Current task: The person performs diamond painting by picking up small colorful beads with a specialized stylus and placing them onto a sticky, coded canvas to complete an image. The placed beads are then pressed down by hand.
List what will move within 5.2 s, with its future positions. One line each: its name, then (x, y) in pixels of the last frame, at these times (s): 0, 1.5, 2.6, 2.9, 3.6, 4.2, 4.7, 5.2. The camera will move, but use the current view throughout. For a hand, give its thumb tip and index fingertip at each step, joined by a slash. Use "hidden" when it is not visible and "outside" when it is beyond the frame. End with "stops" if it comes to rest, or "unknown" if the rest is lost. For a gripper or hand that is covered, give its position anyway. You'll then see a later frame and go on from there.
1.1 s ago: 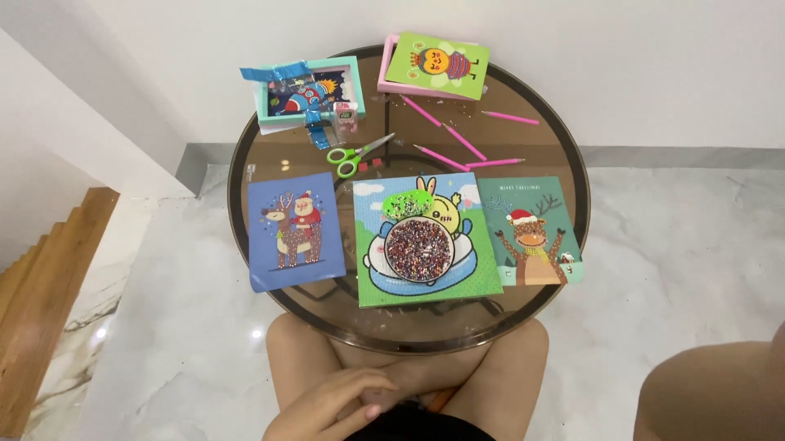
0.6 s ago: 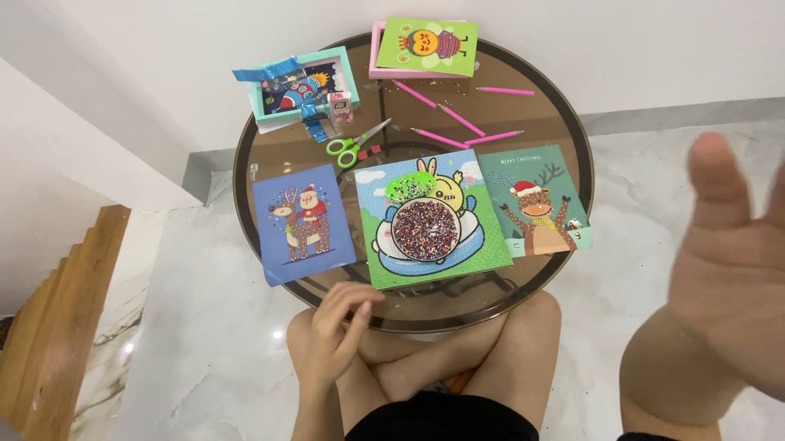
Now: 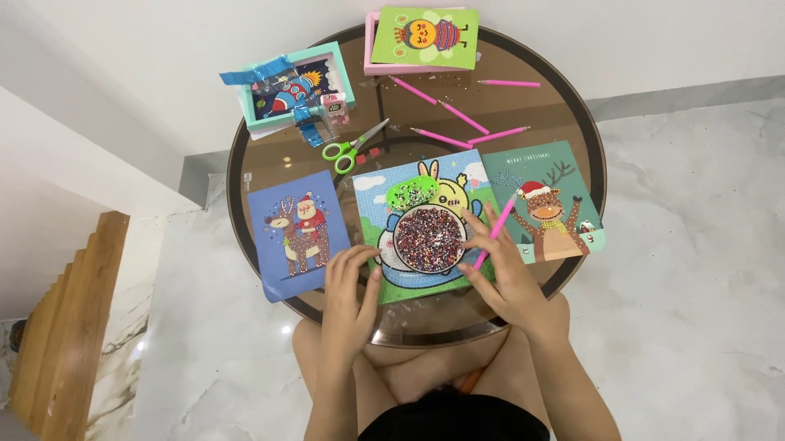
pink stylus pen: (495, 230) (500, 242) stops
left hand: (378, 269)/(380, 252) (405, 281)/(404, 243) (406, 280)/(405, 242) (407, 280)/(404, 242) (406, 280)/(404, 243) (414, 278)/(403, 235) (431, 275)/(411, 227) (433, 275)/(412, 225)
right hand: (460, 263)/(460, 247) (465, 269)/(476, 265) (462, 274)/(481, 275) stops

